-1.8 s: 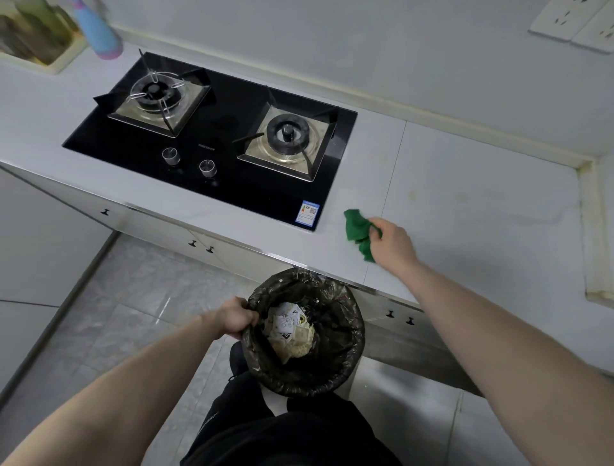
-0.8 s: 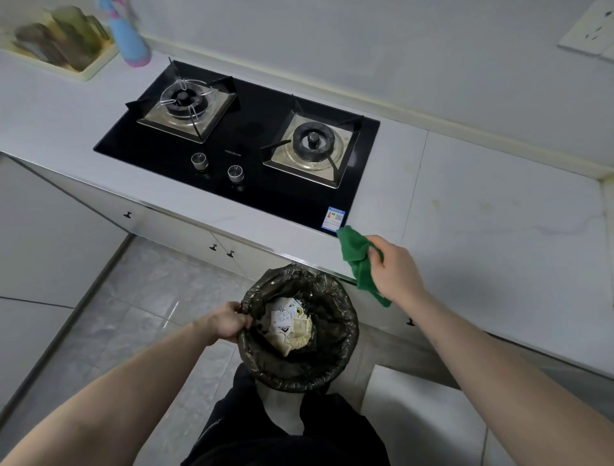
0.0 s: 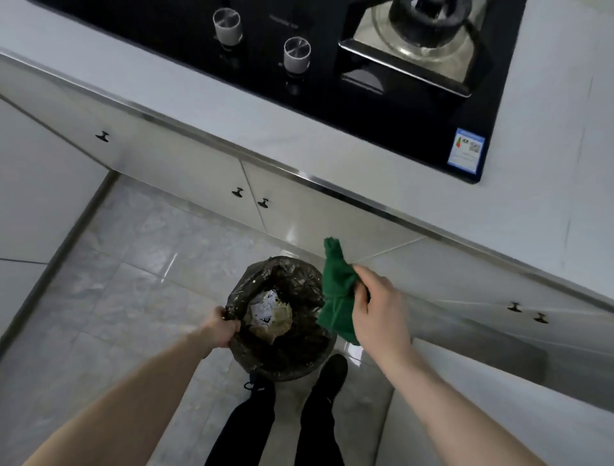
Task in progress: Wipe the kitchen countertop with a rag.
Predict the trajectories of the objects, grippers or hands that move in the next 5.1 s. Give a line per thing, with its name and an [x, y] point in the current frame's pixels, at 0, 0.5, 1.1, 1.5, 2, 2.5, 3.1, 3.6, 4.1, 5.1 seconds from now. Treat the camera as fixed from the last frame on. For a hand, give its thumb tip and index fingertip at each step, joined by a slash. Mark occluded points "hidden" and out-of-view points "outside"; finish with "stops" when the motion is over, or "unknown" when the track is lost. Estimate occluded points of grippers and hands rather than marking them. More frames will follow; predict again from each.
green rag: [338, 291] [317, 301] [345, 314] [490, 323] outside [605, 228] outside outside outside outside
trash bin with black liner: [282, 318] [280, 308] [266, 300] stops
left hand: [237, 327]/[230, 316] [247, 322]/[247, 317] [251, 337]/[248, 324] [336, 295]/[346, 259] [496, 207]/[493, 170] [518, 215]/[518, 179] [508, 166]/[511, 137] [492, 168]/[512, 126] [472, 170]/[502, 121] [474, 160]/[513, 107]
right hand: [362, 282]/[347, 265] [332, 294]/[322, 286] [366, 313]/[355, 298] [543, 320]/[510, 294] [595, 227]/[588, 202] [572, 255]/[582, 220] outside outside outside [587, 76]/[589, 44]

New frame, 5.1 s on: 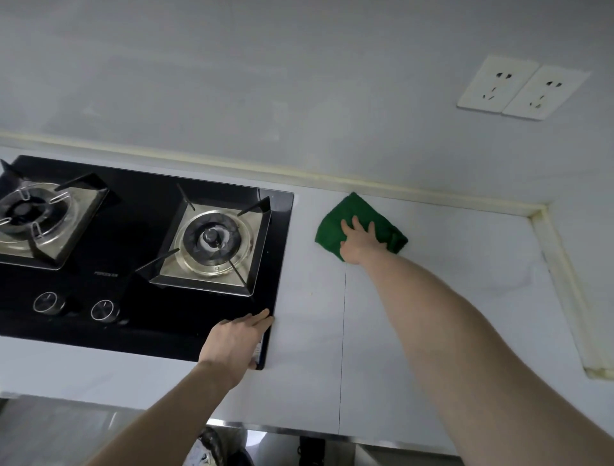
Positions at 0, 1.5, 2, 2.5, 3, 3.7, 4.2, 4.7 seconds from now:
green rag: [358, 225] [310, 277] [443, 298] [353, 340] [471, 326] [340, 280] [315, 221] [319, 350]
right hand: [345, 246]/[343, 221] [317, 308]/[288, 282] [420, 316]/[421, 289] [348, 374]/[343, 336] [442, 336]/[462, 315] [335, 305]/[331, 273] [302, 242]/[299, 221] [312, 383]/[304, 348]

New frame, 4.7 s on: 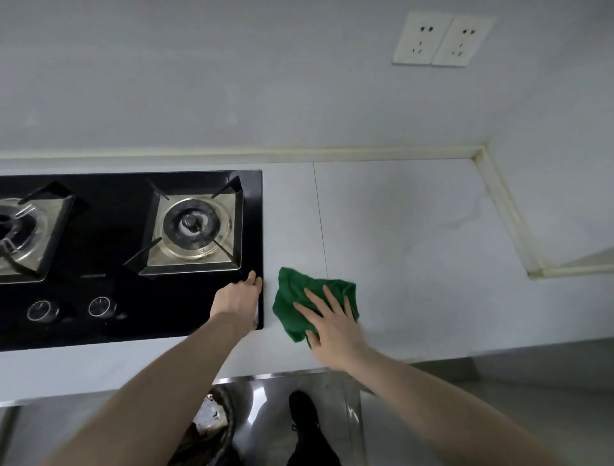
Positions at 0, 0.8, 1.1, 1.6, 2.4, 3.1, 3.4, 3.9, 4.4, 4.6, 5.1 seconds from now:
green rag: [311, 303] [373, 284] [323, 330] [302, 312] [210, 323] [153, 356] [74, 381] outside outside outside outside
left hand: [252, 319]/[258, 270] [244, 318]/[256, 272] [247, 324]/[258, 292] [117, 431]/[143, 385] outside/[14, 419] outside outside outside outside outside outside
right hand: [309, 331]/[297, 304] [354, 308]/[359, 277] [317, 359]/[310, 326] [284, 322]/[292, 300] [201, 342]/[209, 309] [132, 382]/[147, 347] [48, 405]/[70, 366] outside outside outside outside

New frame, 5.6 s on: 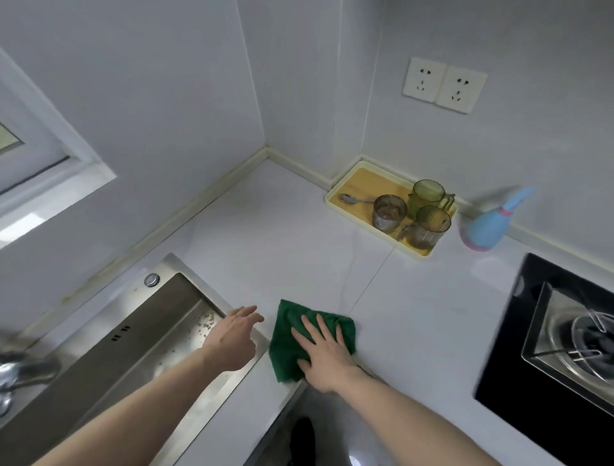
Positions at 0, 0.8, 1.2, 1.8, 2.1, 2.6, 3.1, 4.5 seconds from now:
green rag: [306, 337] [320, 352] [224, 444] outside outside outside outside outside
left hand: [246, 335]/[264, 310] outside/[203, 452] outside outside outside outside outside outside
right hand: [301, 358]/[296, 326] [304, 365]/[306, 336] outside/[204, 432] outside outside outside outside outside

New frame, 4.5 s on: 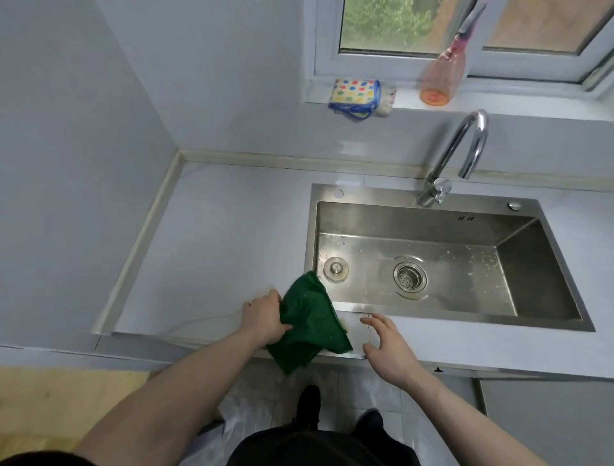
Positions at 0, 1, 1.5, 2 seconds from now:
green rag: [307, 322] [455, 226] [452, 114] [387, 62]
left hand: [292, 325]/[278, 306] [461, 209]/[491, 156] [426, 76]/[425, 53] [364, 25]/[364, 8]
right hand: [369, 347]/[361, 320] [489, 218]/[488, 213] [506, 51]/[504, 47] [431, 12]/[426, 15]

